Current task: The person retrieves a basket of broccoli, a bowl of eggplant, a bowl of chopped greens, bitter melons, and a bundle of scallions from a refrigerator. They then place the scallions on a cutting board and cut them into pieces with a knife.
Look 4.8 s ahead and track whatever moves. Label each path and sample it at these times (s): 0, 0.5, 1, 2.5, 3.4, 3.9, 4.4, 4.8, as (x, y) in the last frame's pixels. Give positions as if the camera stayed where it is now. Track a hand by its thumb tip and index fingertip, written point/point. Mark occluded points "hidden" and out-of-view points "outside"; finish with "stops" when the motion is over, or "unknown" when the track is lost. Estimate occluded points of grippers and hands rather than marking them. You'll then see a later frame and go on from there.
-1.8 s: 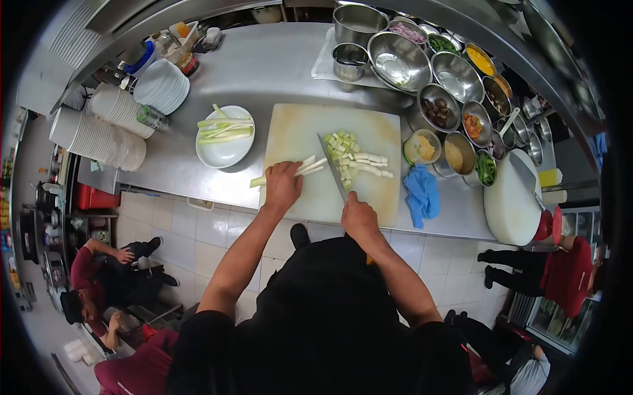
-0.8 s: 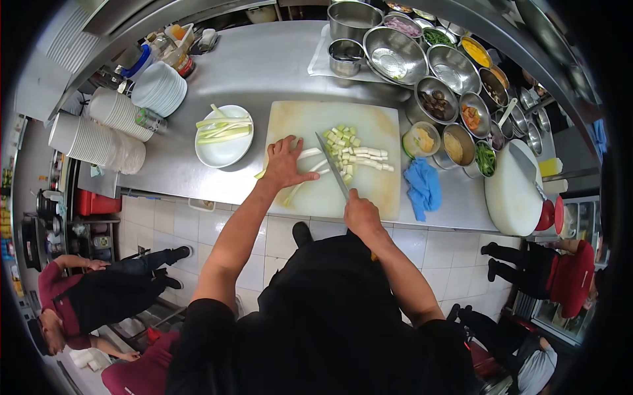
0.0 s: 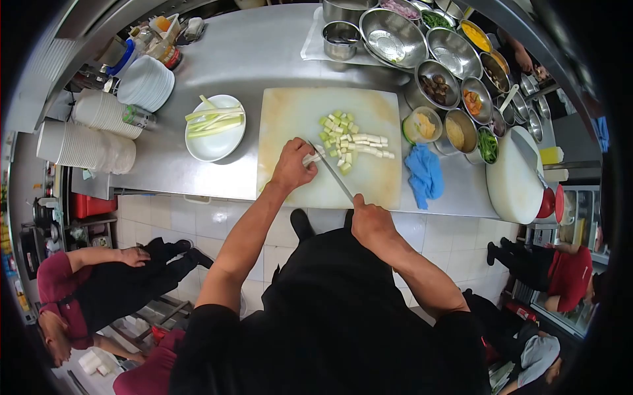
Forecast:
chef's knife with orange handle: (340, 183) (337, 177) (333, 182) (317, 187) (326, 182) (322, 187) (319, 192) (314, 186)
left hand: (310, 161)/(313, 150) (309, 162)/(310, 151) (306, 168)/(305, 158) (295, 178)/(294, 169) (302, 180)/(299, 164) (299, 178)/(298, 171) (297, 184)/(295, 174) (284, 185)/(282, 176)
right hand: (363, 214)/(362, 206) (359, 206)/(358, 200) (352, 208)/(353, 202) (341, 207)/(340, 200) (351, 204)/(350, 198) (346, 208)/(345, 204) (342, 213)/(341, 208) (339, 209)/(338, 203)

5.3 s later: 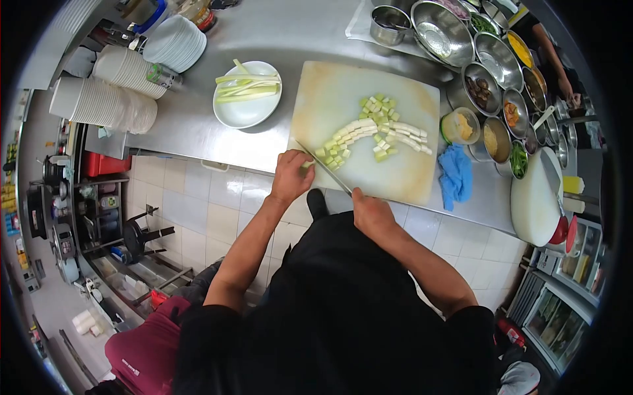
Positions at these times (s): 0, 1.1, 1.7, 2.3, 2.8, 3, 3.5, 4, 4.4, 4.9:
chef's knife with orange handle: (337, 179) (400, 178) (368, 172) (376, 163) (373, 166) (373, 168) (373, 175) (371, 173) (364, 178) (376, 167)
bunch of trimmed scallion stalks: (331, 148) (361, 115) (361, 115) hidden hidden hidden hidden hidden hidden hidden
bunch of trimmed scallion stalks: (247, 86) (246, 82) (237, 83) (320, 150) (317, 155) (318, 156) (316, 152) (319, 157) (321, 155) (331, 148)
left hand: (312, 167)/(310, 156) (251, 90)/(261, 70) (253, 80)/(253, 67) (339, 157)/(331, 128) (328, 155)/(329, 145) (335, 161)/(335, 154) (334, 156)/(332, 134) (334, 157)/(336, 140) (335, 151)/(338, 142) (352, 146)/(352, 134)
right hand: (359, 201)/(361, 197) (406, 210)/(412, 209) (380, 200)/(386, 196) (385, 188)/(391, 184) (385, 195)/(389, 186) (386, 200)/(388, 189) (383, 202)/(388, 197) (385, 204)/(387, 194) (380, 209)/(381, 201) (389, 192)/(393, 188)

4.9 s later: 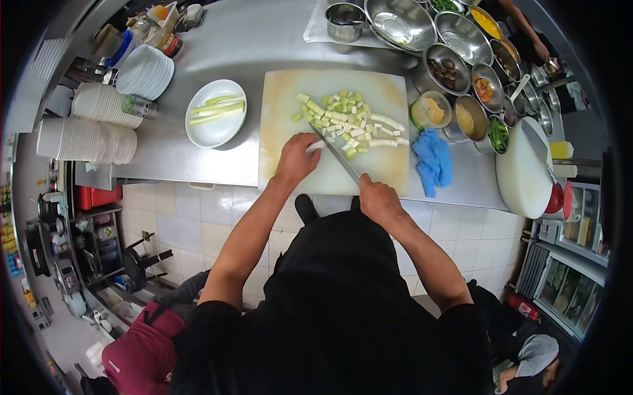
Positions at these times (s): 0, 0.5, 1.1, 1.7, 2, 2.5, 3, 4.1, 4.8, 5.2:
chef's knife with orange handle: (347, 165) (342, 171) (335, 176) (340, 164) (328, 169) (319, 171) (313, 175) (314, 176) (318, 190) (317, 187)
bunch of trimmed scallion stalks: (299, 154) (295, 159) (293, 165) (296, 160) (295, 161) (291, 166) (287, 170) stops
left hand: (319, 149)/(317, 137) (312, 154)/(312, 146) (306, 159)/(307, 151) (307, 156)/(304, 146) (306, 159)/(304, 150) (299, 165)/(296, 154) (293, 168)/(292, 160) (291, 166)/(289, 158) (285, 175)/(282, 169) (286, 176)/(284, 169)
right hand: (364, 188)/(367, 183) (368, 198)/(366, 193) (359, 201)/(357, 194) (364, 189)/(364, 183) (353, 195)/(351, 188) (343, 197)/(342, 191) (338, 201)/(338, 194) (340, 201)/(339, 196) (348, 210)/(347, 204) (344, 206)/(343, 201)

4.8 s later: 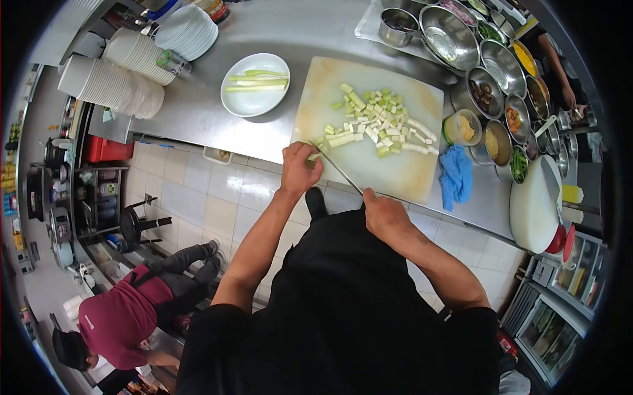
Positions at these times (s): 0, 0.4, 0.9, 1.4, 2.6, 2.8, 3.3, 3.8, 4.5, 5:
chef's knife with orange handle: (348, 179) (346, 176) (382, 150) (354, 152) (366, 151) (366, 148) (358, 149) (365, 152) (372, 158) (368, 168)
bunch of trimmed scallion stalks: (316, 153) (318, 154) (337, 92) hidden hidden hidden hidden hidden hidden hidden
bunch of trimmed scallion stalks: (256, 86) (256, 86) (256, 86) (256, 82) (305, 124) (313, 145) stops
left hand: (316, 158)/(315, 151) (317, 159)/(317, 151) (323, 92)/(331, 83) (259, 89)/(266, 78) (313, 122)/(318, 103) (332, 145)/(330, 122) (327, 147)/(324, 122) (332, 143)/(331, 126) stops
right hand: (373, 204)/(374, 198) (369, 200)/(369, 195) (397, 187)/(401, 180) (367, 176)/(372, 172) (374, 171)/(379, 170) (376, 171)/(380, 169) (374, 177)/(375, 170) (379, 176)/(382, 172) (380, 183)/(379, 170) (384, 196)/(387, 192)

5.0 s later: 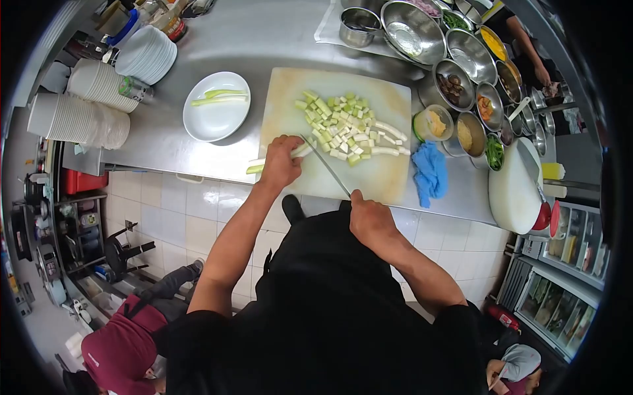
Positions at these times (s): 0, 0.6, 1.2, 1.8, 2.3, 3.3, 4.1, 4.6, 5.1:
chef's knife with orange handle: (338, 180) (333, 180) (334, 170) (326, 173) (331, 166) (310, 173) (314, 173) (307, 175) (302, 183)
left hand: (297, 156)/(300, 142) (297, 157)/(298, 145) (304, 157)/(302, 144) (301, 158)/(304, 150) (295, 158)/(294, 143) (287, 165)/(287, 157) (291, 163)/(290, 152) (285, 164)/(283, 153) (279, 170)/(277, 162)
right hand: (357, 206)/(360, 201) (357, 205)/(357, 198) (356, 195)/(355, 187) (345, 199)/(345, 192) (354, 196)/(353, 188) (332, 198)/(331, 190) (337, 196)/(337, 189) (329, 195)/(328, 188) (327, 208)/(326, 202)

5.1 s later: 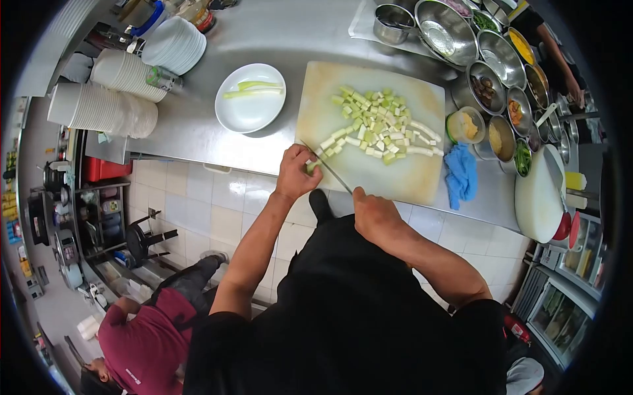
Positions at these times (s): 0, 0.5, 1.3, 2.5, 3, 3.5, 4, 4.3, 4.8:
chef's knife with orange handle: (339, 179) (350, 164) (364, 192) (369, 143) (370, 152) (379, 160) (377, 167) (378, 174) (372, 170)
pair of trimmed scallion stalks: (253, 89) (253, 89) (253, 89) (319, 150) (321, 152) (320, 146) (326, 151) (324, 153) (331, 151)
left hand: (315, 165)/(314, 157) (323, 163)/(321, 153) (299, 155)/(297, 143) (329, 147)/(334, 130) (341, 153)/(343, 137) (332, 133)/(333, 121) (341, 147)/(342, 132) stops
right hand: (362, 205)/(361, 199) (373, 191)/(373, 184) (382, 219)/(386, 212) (380, 164)/(385, 162) (385, 176)/(389, 171) (395, 188)/(398, 182) (395, 195)/(396, 187) (395, 203)/(395, 199) (393, 198)/(392, 190)

